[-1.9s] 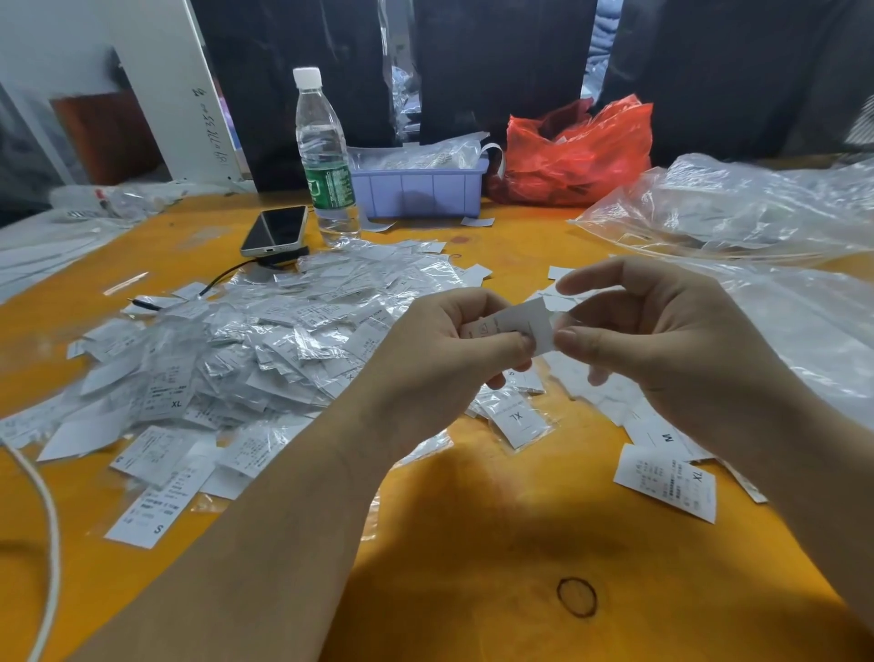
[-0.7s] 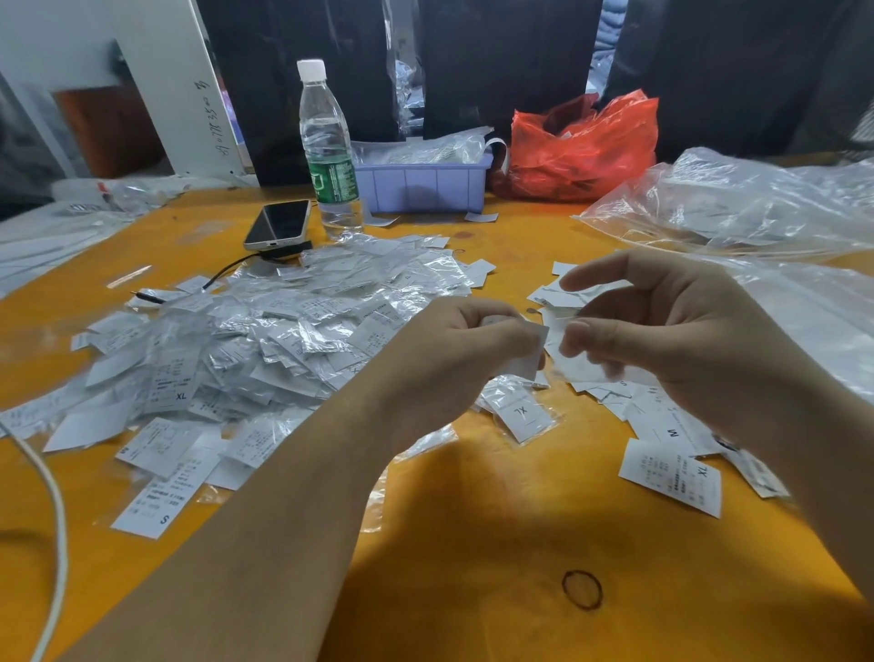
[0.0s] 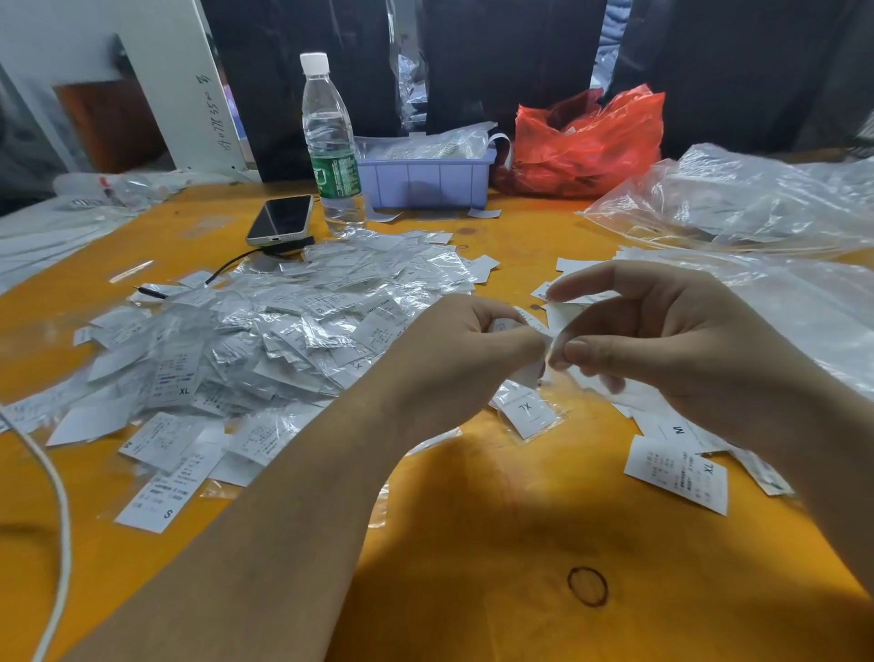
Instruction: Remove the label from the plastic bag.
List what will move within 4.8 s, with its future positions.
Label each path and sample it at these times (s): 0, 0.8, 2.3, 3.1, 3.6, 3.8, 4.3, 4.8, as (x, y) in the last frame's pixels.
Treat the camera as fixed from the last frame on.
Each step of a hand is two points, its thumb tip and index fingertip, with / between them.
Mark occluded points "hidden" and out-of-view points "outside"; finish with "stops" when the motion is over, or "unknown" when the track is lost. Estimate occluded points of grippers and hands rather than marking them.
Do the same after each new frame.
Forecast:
white paper size label (M): (526, 349) (534, 362) (582, 357) (586, 388) hidden hidden hidden hidden
small transparent plastic bag: (565, 328) (570, 345) (579, 353) (581, 380) hidden hidden hidden hidden
white paper size label (S): hidden hidden hidden hidden (592, 367) (592, 367) (578, 369) (547, 372)
left hand: (549, 343)/(541, 369) (562, 347)/(550, 360) (539, 312)/(543, 313) (573, 344)/(569, 323) (449, 350)/(438, 304) (472, 353)/(467, 310) (508, 360)/(515, 338) (554, 338)/(544, 354)
right hand: (576, 357)/(542, 297) (566, 370)/(533, 314) (577, 340)/(565, 297) (561, 340)/(553, 306) (627, 364)/(602, 337) (579, 392)/(596, 360) (569, 365)/(579, 372) (545, 385)/(538, 379)

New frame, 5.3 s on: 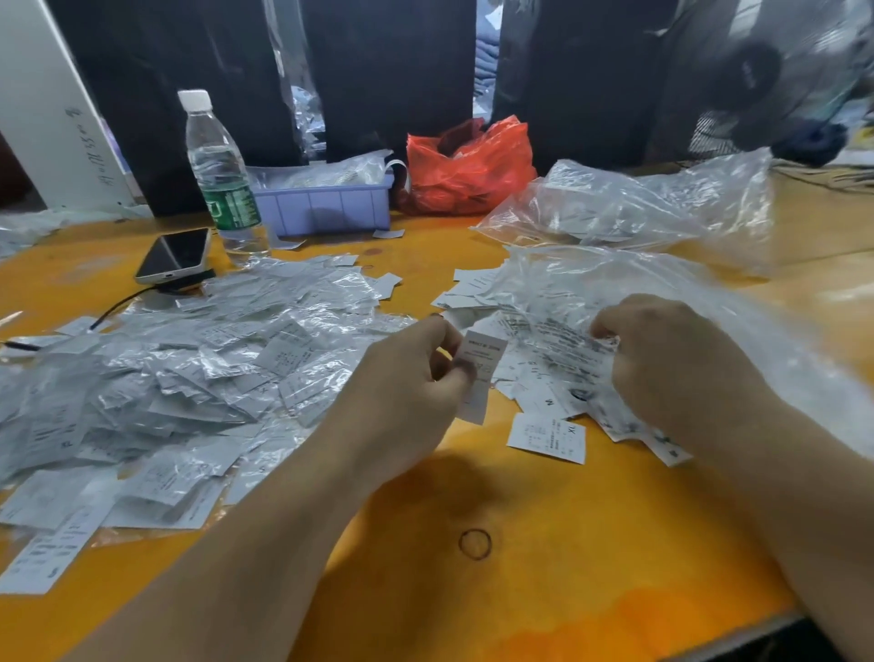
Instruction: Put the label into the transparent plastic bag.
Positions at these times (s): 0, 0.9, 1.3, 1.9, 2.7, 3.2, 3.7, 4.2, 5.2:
white paper size label (S): (477, 375) (471, 370) (415, 326) (417, 345) (396, 338) (363, 329) (392, 360) (389, 314) (401, 320)
small transparent plastic bag: hidden hidden (501, 261) (427, 298) (430, 318) (465, 285) (422, 332) (449, 273) (449, 279)
left hand: (473, 354)/(475, 369) (463, 352)/(470, 360) (406, 316)/(404, 273) (417, 311)/(425, 337) (390, 293)/(399, 325) (349, 294)/(350, 328) (390, 328)/(385, 359) (394, 312)/(392, 276) (430, 330)/(427, 317)
right hand: (635, 341)/(591, 337) (607, 341)/(577, 324) (489, 286)/(474, 256) (414, 312)/(409, 285) (437, 292)/(445, 306) (489, 325)/(485, 292) (414, 371)/(429, 367) (451, 289)/(452, 296) (444, 294)/(437, 294)

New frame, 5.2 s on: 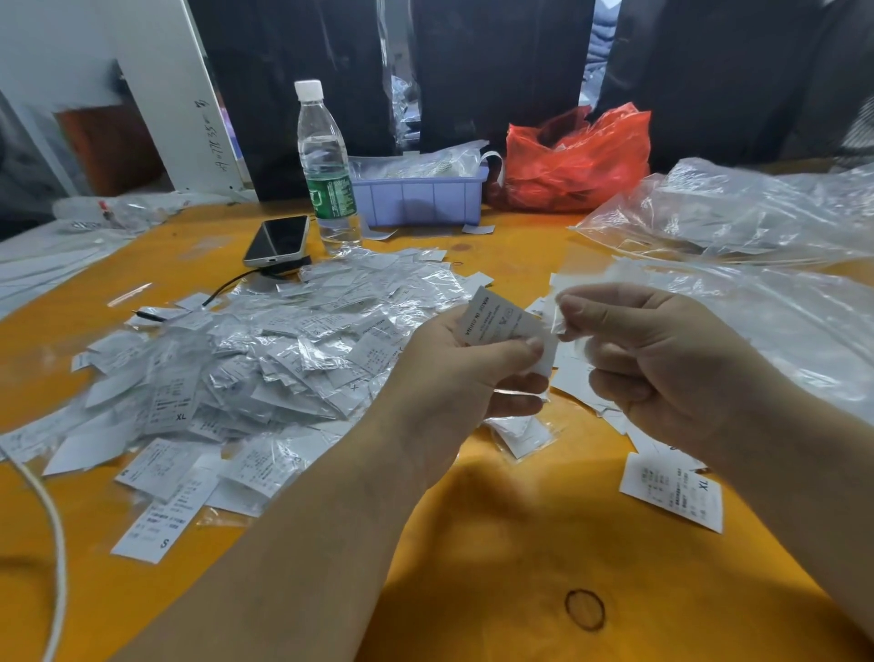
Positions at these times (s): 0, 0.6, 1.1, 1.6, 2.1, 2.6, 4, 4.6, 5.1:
white paper size label (S): (508, 333) (508, 332) (499, 326) (498, 322) (492, 322) (494, 324) (492, 321) (499, 325) (490, 320)
small transparent plastic bag: (571, 292) (579, 290) (578, 294) (578, 296) (575, 296) (577, 296) (585, 312) (589, 299) (585, 300)
left hand: (540, 347)/(538, 332) (540, 346)/(538, 326) (531, 341)/(526, 322) (529, 337)/(524, 315) (522, 334)/(520, 317) (525, 339)/(523, 320) (522, 335)/(516, 317) (529, 340)/(525, 321) (519, 335)/(514, 316)
right hand: (565, 310)/(552, 308) (566, 296)/(565, 317) (571, 294)/(566, 301) (573, 287)/(565, 308) (569, 292)/(569, 310) (567, 293)/(575, 312) (539, 335)/(574, 320) (560, 302)/(586, 312) (567, 292)/(551, 322)

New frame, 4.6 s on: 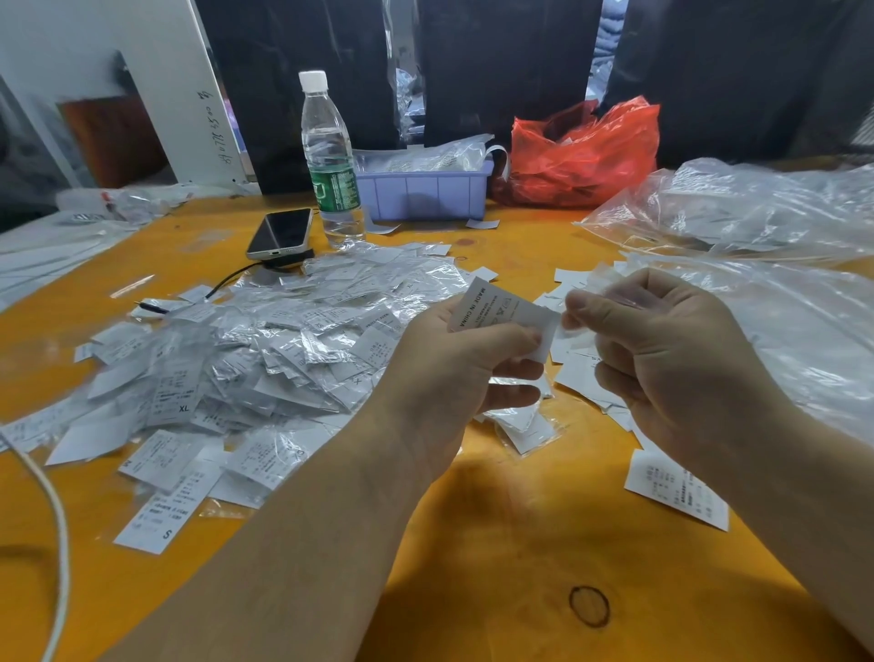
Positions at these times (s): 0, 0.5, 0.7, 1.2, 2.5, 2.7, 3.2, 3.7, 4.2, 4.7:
small transparent plastic bag: (599, 293) (595, 295) (594, 296) (596, 295) (582, 287) (583, 288) (571, 293) (578, 291) (575, 296) (585, 314)
left hand: (537, 335)/(533, 315) (527, 329)/(522, 311) (531, 333)/(525, 315) (535, 332)/(532, 317) (533, 326)/(526, 309) (532, 327)/(525, 307) (530, 327)/(521, 309) (534, 330)/(523, 311) (524, 324)/(511, 308) (539, 324)/(529, 314)
right hand: (570, 296)/(595, 307) (577, 286)/(560, 317) (573, 287)/(556, 319) (581, 274)/(560, 317) (580, 284)/(569, 325) (578, 284)/(571, 325) (554, 299)/(559, 324) (571, 294)/(572, 320) (551, 313)/(557, 320) (544, 334)/(543, 317)

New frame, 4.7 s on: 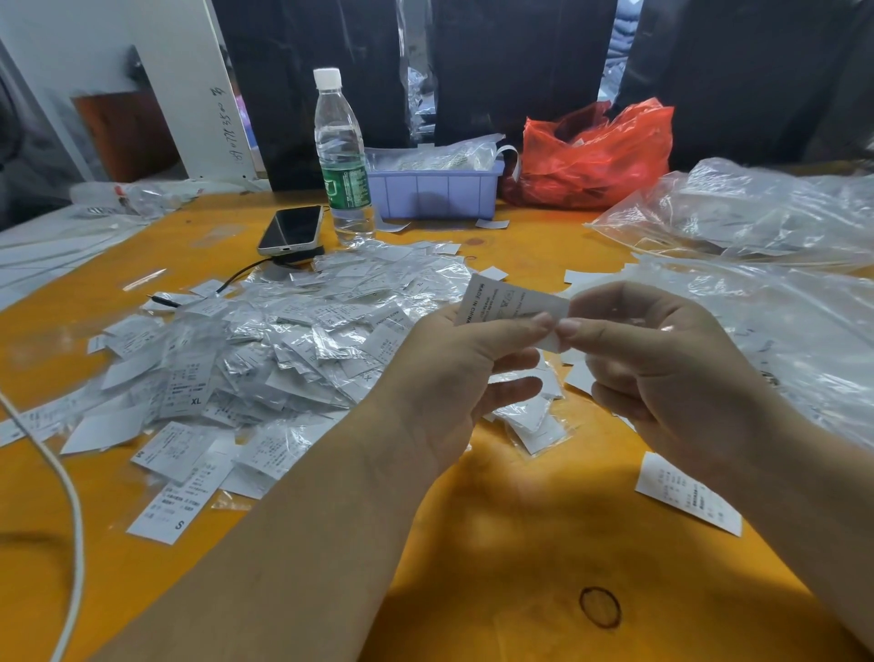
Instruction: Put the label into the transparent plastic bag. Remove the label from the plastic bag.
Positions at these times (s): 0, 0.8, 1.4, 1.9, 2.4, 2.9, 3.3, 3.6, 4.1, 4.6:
white paper size label (S): (516, 313) (583, 314) (614, 308) (596, 313) hidden hidden hidden hidden hidden hidden
white printed paper label: hidden hidden hidden hidden (597, 383) (588, 379) (553, 333) (547, 332) (536, 331) (528, 344)
small transparent plastic bag: hidden hidden hidden hidden hidden hidden hidden hidden (609, 306) (592, 332)
left hand: (554, 323)/(544, 313) (539, 317)/(546, 330) (552, 327)/(562, 328) (539, 318)/(540, 333) (446, 346)/(438, 312) (512, 363)/(511, 354) (540, 323)/(527, 329) (554, 337)/(562, 345) (537, 333)/(541, 311) (571, 325)/(562, 348)
right hand: (560, 333)/(558, 317) (572, 316)/(581, 294) (567, 320)/(574, 305) (556, 344)/(541, 328) (575, 362)/(578, 336) (569, 379)/(571, 386) (583, 297)/(572, 316) (563, 302)/(561, 336) (577, 335)/(573, 274) (544, 376)/(544, 277)

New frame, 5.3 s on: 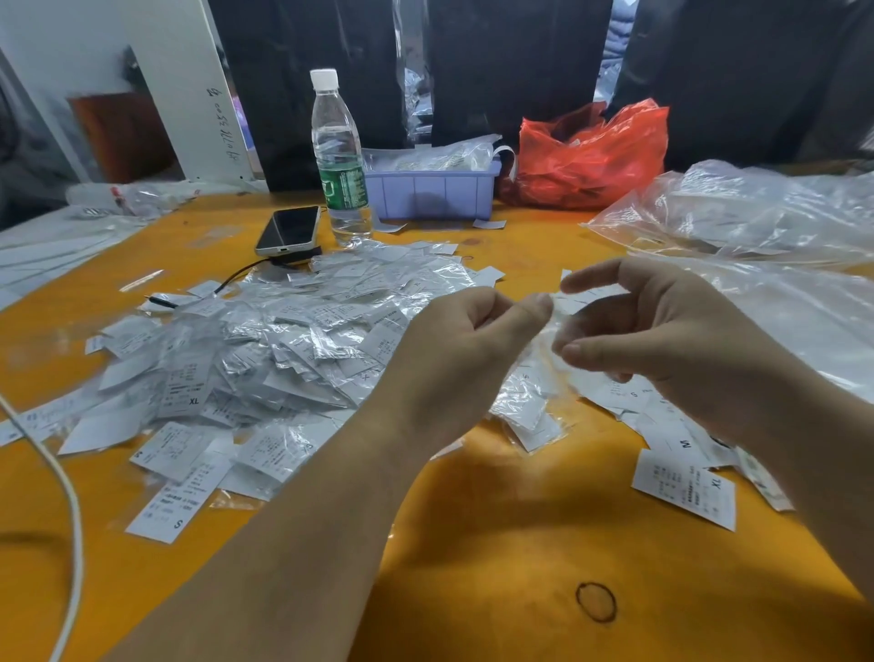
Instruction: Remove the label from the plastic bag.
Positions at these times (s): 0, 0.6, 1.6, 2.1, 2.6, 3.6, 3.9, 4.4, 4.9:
white printed paper label: (507, 351) (493, 357) (520, 318) (520, 303) (539, 361) (550, 364) (541, 361) (530, 338) (538, 317)
small transparent plastic bag: (560, 321) (549, 290) (580, 297) (590, 283) (570, 288) (582, 286) (579, 283) (578, 280) (602, 272)
left hand: (549, 299)/(538, 339) (524, 318)/(523, 317) (532, 325)/(525, 324) (500, 329)/(515, 318) (552, 322)/(550, 354) (554, 335)/(562, 356) (541, 333)/(549, 357) (528, 310)/(532, 331) (512, 316)/(519, 326)
right hand: (566, 363)/(550, 291) (550, 338)/(541, 319) (575, 338)/(572, 317) (575, 319)/(568, 314) (566, 317)/(546, 327) (573, 287)/(568, 330) (565, 296)/(564, 340) (555, 314)/(545, 337) (575, 298)/(563, 319)

